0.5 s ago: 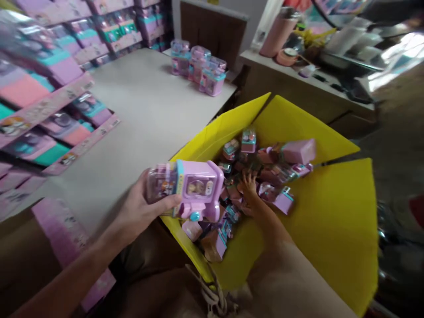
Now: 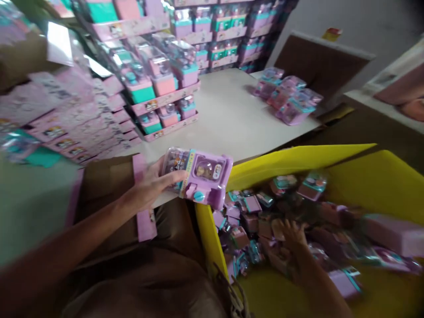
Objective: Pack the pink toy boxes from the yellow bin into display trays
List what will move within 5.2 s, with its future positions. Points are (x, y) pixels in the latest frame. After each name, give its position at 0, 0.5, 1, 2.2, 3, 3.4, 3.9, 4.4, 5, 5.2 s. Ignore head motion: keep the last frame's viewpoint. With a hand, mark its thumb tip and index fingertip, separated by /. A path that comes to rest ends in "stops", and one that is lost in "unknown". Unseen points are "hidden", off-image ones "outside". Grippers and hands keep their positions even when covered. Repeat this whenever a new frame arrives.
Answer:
purple toy box with clear lid: (197, 176) (75, 163) (16, 201) (47, 206) (110, 168) (106, 170) (97, 173) stops
purple toy box with clear lid: (281, 231) (237, 151) (128, 176) (137, 167) (137, 167) (137, 167) (129, 164) (66, 223) (73, 228) (69, 230)
left hand: (189, 172)/(188, 160) (62, 158)/(84, 154) (3, 184)/(43, 164) (42, 221)/(62, 180) (115, 179)/(104, 154) (122, 179)/(95, 156) (87, 187)/(96, 159) (73, 205)/(89, 176) (67, 222)/(90, 186) (74, 230)/(85, 185)
right hand: (277, 237)/(271, 222) (230, 175)/(241, 140) (115, 179)/(119, 158) (98, 223)/(111, 177) (140, 181)/(143, 173) (134, 171)/(141, 160) (135, 172)/(148, 136) (115, 193)/(116, 182) (112, 208)/(109, 200) (112, 206)/(115, 192)

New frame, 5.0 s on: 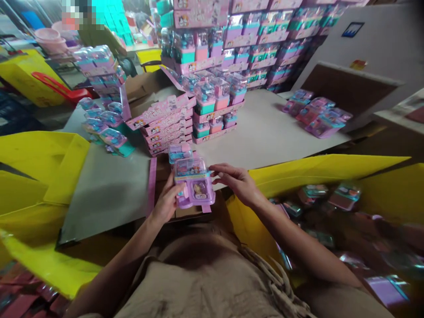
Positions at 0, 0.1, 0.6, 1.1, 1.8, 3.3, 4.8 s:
purple toy box with clear lid: (193, 183) (192, 183) (153, 154) (152, 162) (152, 163) (155, 163) (155, 155)
left hand: (184, 181)/(182, 165) (189, 186)/(180, 164) (152, 172)/(150, 167) (149, 178)/(153, 174) (149, 177)/(152, 173) (139, 173)/(143, 169) (189, 159)/(190, 139)
right hand: (216, 173)/(209, 171) (215, 173)/(207, 168) (164, 166)/(166, 134) (159, 163)/(146, 145) (161, 164)/(148, 149) (158, 168)/(144, 148) (195, 162)/(198, 160)

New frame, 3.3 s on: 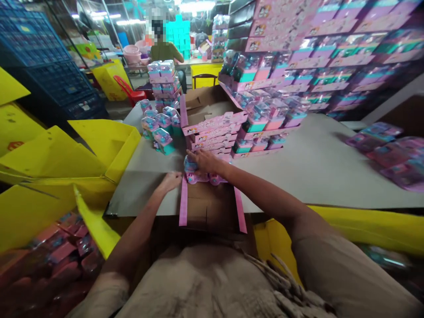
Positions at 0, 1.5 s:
purple toy box with clear lid: (217, 177) (224, 169)
left hand: (178, 173)/(180, 170) (227, 173)/(233, 153)
right hand: (195, 174)/(188, 152) (232, 177)/(234, 175)

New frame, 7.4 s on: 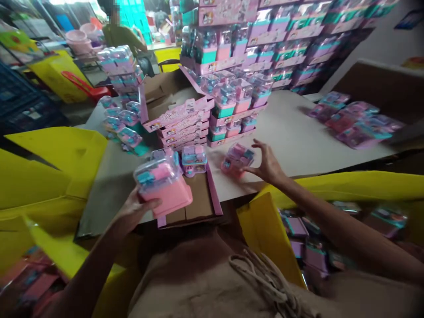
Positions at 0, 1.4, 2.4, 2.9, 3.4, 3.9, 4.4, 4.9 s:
pink toy box with clear lid: hidden (174, 186) (172, 190) (173, 188) (167, 182) (170, 180) stops
pink toy box with clear lid: (238, 161) (242, 159) (242, 159) (242, 159) (242, 159) (242, 159) (225, 182) (214, 172)
right hand: (236, 169)/(246, 148) (179, 194)/(162, 171) (192, 166)/(179, 144) (176, 199)/(159, 176) (173, 191)/(159, 170) (203, 172)/(206, 148) (231, 183)/(234, 148) (216, 188)/(216, 161)

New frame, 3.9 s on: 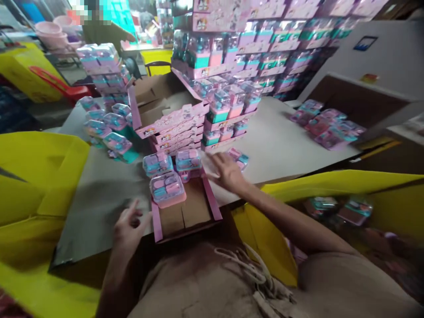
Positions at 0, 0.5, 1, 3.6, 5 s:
pink toy box with clear lid: (238, 159) (220, 186) (210, 176) (193, 181) (193, 181)
left hand: (149, 210)/(142, 199) (211, 191)/(214, 182) (179, 191)/(175, 174) unknown
right hand: (200, 178)/(202, 153) (232, 189)/(232, 153) (216, 195)/(214, 166) (183, 155)/(181, 141) (176, 163)/(172, 149)

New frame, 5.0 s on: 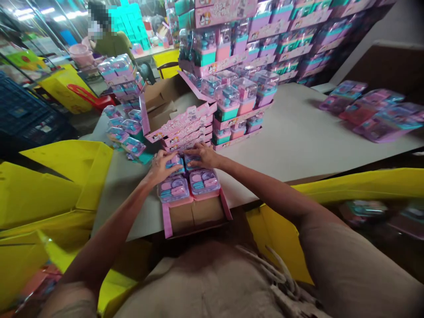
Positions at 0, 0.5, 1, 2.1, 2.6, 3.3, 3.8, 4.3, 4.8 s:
teal toy box with clear lid: (137, 150) (137, 150) (137, 150) (137, 150) (135, 154) (141, 202) (200, 212) (201, 206) (204, 211)
left hand: (180, 165)/(176, 152) (161, 161)/(167, 161) (120, 175)/(132, 171) (66, 199)/(65, 194) (136, 155)/(138, 144) (126, 211)/(121, 177) (191, 235)/(194, 205) (190, 219)/(196, 206) (189, 224)/(193, 217)
right hand: (187, 166)/(182, 152) (201, 146)/(200, 140) (223, 142)/(220, 138) unknown

